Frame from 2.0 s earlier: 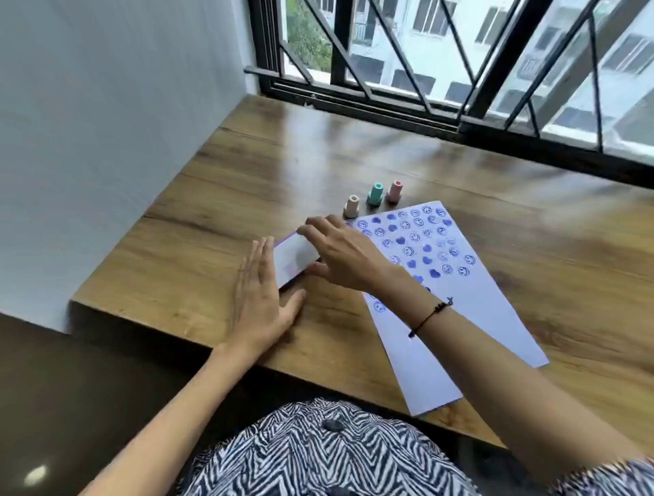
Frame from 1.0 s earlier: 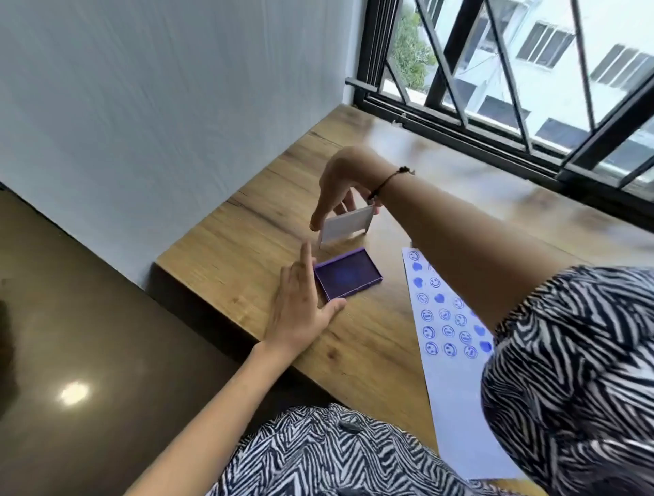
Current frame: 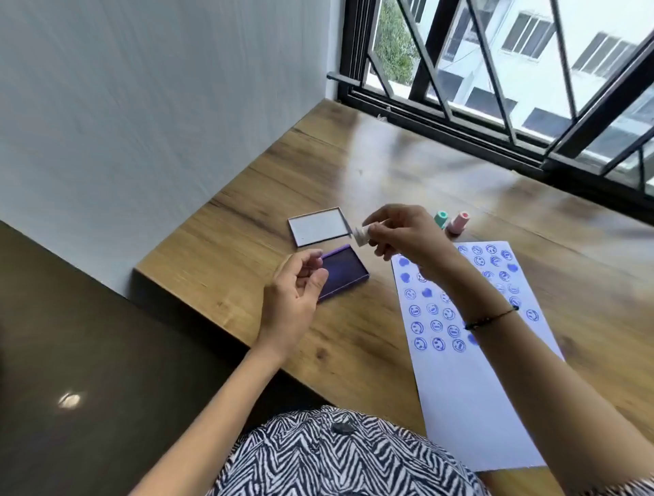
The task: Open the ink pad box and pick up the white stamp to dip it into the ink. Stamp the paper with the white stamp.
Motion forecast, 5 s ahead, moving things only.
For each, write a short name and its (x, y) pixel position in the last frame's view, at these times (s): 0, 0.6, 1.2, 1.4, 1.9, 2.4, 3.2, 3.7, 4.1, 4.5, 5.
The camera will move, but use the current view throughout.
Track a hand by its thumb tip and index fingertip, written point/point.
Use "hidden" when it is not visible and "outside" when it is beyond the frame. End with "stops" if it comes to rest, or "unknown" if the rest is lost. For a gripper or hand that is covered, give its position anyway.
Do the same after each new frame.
white stamp: (365, 234) (332, 265) (337, 249) (333, 267) (330, 258) (444, 287) (493, 332) (510, 331) (504, 339) (483, 332) (426, 320)
white stamp cap: (358, 236) (323, 265) (297, 263) (296, 266) (298, 268) (407, 306) (466, 336) (465, 339) (465, 333) (468, 325) (419, 319)
left hand: (324, 268)/(326, 250) (326, 272)/(324, 262) (303, 268)/(303, 263) (304, 271)/(302, 264) (306, 271)/(305, 266) (411, 321)/(410, 306) (467, 346)/(461, 330) (464, 347)/(461, 330) (463, 341)/(461, 326) (469, 333)/(468, 317) (417, 316)/(418, 308)
right hand: (374, 231)/(367, 231) (337, 263)/(328, 263) (343, 242)/(337, 238) (337, 260)/(333, 262) (337, 259)/(335, 259) (451, 282)/(447, 280) (501, 329)/(495, 312) (522, 330)/(517, 327) (507, 333)/(511, 339) (487, 326)/(489, 329) (431, 316)/(429, 319)

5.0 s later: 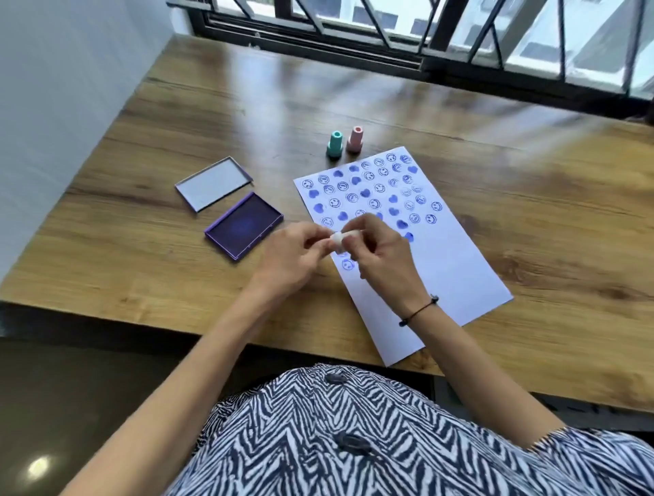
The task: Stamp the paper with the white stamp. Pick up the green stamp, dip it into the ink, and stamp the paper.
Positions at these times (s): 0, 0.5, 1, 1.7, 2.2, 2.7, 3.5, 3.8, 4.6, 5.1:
white stamp: (343, 240) (321, 265) (297, 290) stops
green stamp: (335, 144) (335, 144) (335, 144) (259, 211) (245, 220) (247, 216) (249, 218) (288, 191) (424, 223) (414, 228)
green stamp cap: hidden hidden hidden (242, 220) (203, 239) (206, 238) (209, 242) (248, 231) (405, 229) (406, 228)
left hand: (334, 239)/(334, 232) (268, 217)/(277, 211) (277, 218)/(286, 212) (242, 222)/(245, 220) (209, 244)/(207, 239) (211, 242)/(208, 237) (216, 245)/(212, 236) (254, 238)/(251, 228) (399, 235)/(397, 226) (405, 232)/(402, 225)
right hand: (345, 234)/(344, 237) (289, 291)/(289, 281) (338, 141)/(329, 130) (259, 214)/(248, 210) (240, 221)/(233, 217) (238, 215)/(230, 215) (244, 219)/(235, 217) (274, 202)/(267, 197) (437, 226)/(430, 218) (431, 222)/(421, 219)

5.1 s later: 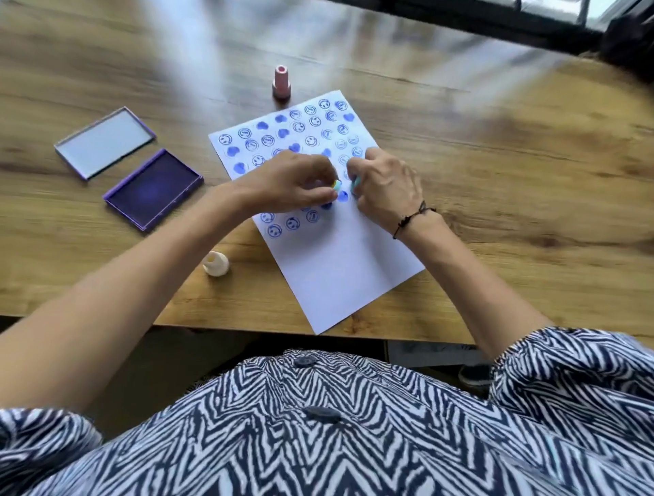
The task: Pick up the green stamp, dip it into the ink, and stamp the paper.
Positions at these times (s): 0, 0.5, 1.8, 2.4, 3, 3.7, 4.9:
green stamp: (356, 185) (354, 186) (369, 175) (145, 186) (297, 147) (387, 176) (421, 145)
green stamp cap: (337, 186) (338, 188) (304, 180) (120, 233) (254, 175) (357, 170) (361, 174)
left hand: (335, 191)/(333, 183) (337, 194)/(335, 187) (308, 188)/(311, 182) (130, 231)/(134, 234) (265, 178)/(263, 174) (358, 174)/(347, 161) (364, 179)/(354, 170)
right hand: (365, 178)/(356, 175) (364, 181)/(355, 178) (364, 175)/(366, 167) (149, 178)/(137, 173) (296, 157)/(288, 144) (390, 175)/(382, 167) (415, 150)/(409, 140)

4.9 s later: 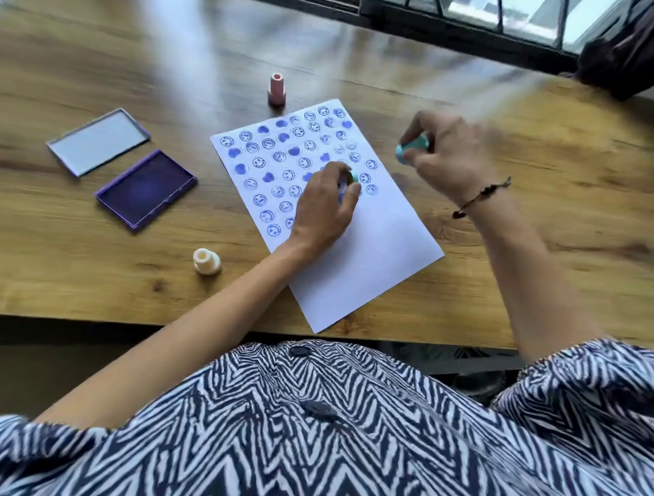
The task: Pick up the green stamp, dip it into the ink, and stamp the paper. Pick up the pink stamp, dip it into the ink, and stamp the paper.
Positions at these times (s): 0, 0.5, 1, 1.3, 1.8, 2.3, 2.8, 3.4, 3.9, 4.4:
green stamp: (411, 148) (408, 163) (398, 173) (405, 177) (379, 229) (378, 246) (257, 242) (236, 243) stops
pink stamp: (277, 89) (277, 89) (277, 89) (277, 89) (277, 89) (277, 89) (277, 89) (277, 89) (206, 101) (136, 153)
green stamp cap: (354, 177) (349, 167) (344, 184) (349, 197) (364, 229) (366, 248) hidden hidden hidden hidden
pink stamp cap: hidden hidden hidden hidden hidden hidden hidden hidden (198, 104) (125, 156)
left hand: (356, 182)/(347, 173) (350, 174)/(343, 161) (346, 192)/(340, 176) (351, 205)/(345, 188) (366, 232)/(372, 226) (372, 243)/(370, 249) (251, 210)/(258, 209) (204, 167)/(222, 163) (192, 132)/(191, 129) (128, 151)/(135, 152)
right hand: (405, 153)/(399, 143) (396, 168)/(398, 160) (386, 176)/(388, 166) (402, 180)/(398, 172) (375, 227)/(377, 223) (370, 244)/(373, 243) (256, 241)/(249, 225) (274, 71)/(282, 48) (202, 106)/(200, 95) (141, 162)/(128, 154)

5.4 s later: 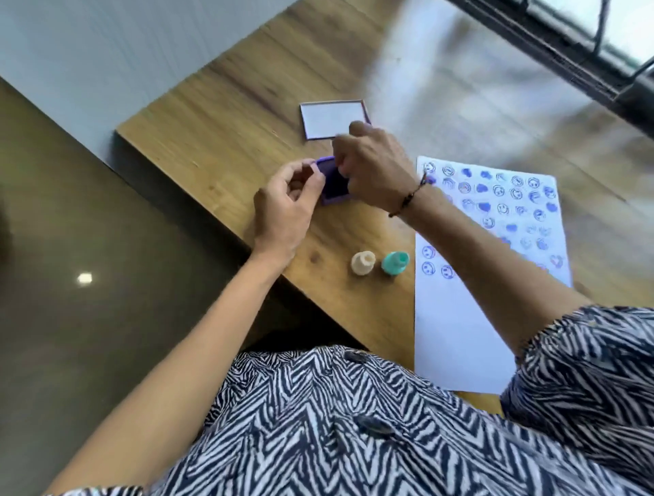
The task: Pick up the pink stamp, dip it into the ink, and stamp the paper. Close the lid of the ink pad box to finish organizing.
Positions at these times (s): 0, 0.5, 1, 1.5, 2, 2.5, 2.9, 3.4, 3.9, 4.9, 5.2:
pink stamp: (343, 170) (385, 148) (600, 295) (571, 282) (563, 280) (569, 270) outside (615, 314) (549, 283) (401, 221) (401, 221)
pink stamp cap: (315, 168) (326, 165) (539, 313) (534, 305) (535, 306) (538, 304) (537, 300) (533, 285) (535, 276) hidden hidden
left hand: (319, 168)/(317, 162) (332, 164)/(331, 159) (532, 313)/(540, 300) (527, 308)/(537, 291) (529, 308)/(536, 291) (531, 311)/(539, 294) (534, 305)/(540, 288) (537, 292)/(541, 278) (542, 273)/(543, 278) (336, 203)/(306, 139) (334, 202)/(309, 144)
right hand: (352, 152)/(340, 149) (390, 148)/(383, 143) (591, 289)/(595, 285) (580, 277)/(576, 269) (582, 273)/(572, 270) (572, 276)/(564, 275) outside (599, 303)/(622, 309) (536, 274)/(554, 283) (297, 87)/(347, 78) (285, 117)/(328, 99)

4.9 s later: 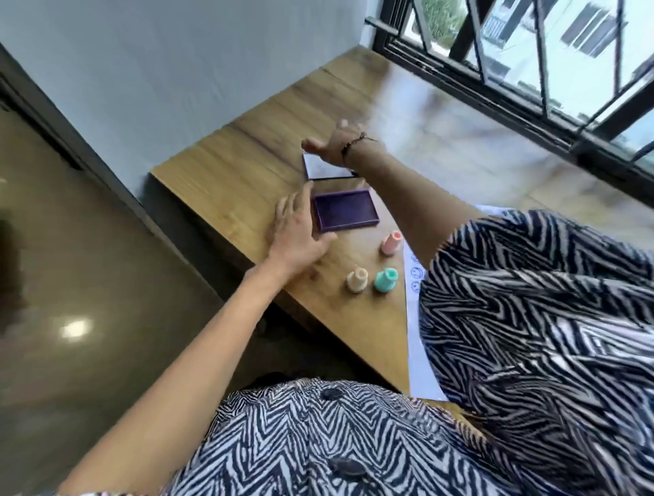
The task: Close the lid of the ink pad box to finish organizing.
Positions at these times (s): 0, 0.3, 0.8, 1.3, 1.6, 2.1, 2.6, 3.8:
ink pad lid: (328, 166) (325, 174) (346, 158) (360, 162) (373, 177) (338, 182) (335, 184) (331, 181)
left hand: (333, 230)/(309, 179) (332, 230)/(311, 183) (339, 165)/(323, 140) (346, 155)/(342, 150) (336, 224)/(322, 167) (334, 203)/(306, 148) (331, 210)/(303, 152) (341, 214)/(307, 150)
right hand: (302, 140)/(342, 134) (291, 163)/(326, 150) (334, 129)/(346, 157) (352, 161)/(391, 161) (361, 177)/(397, 166) (321, 204)/(349, 177) (321, 200)/(353, 177) (315, 200)/(342, 176)

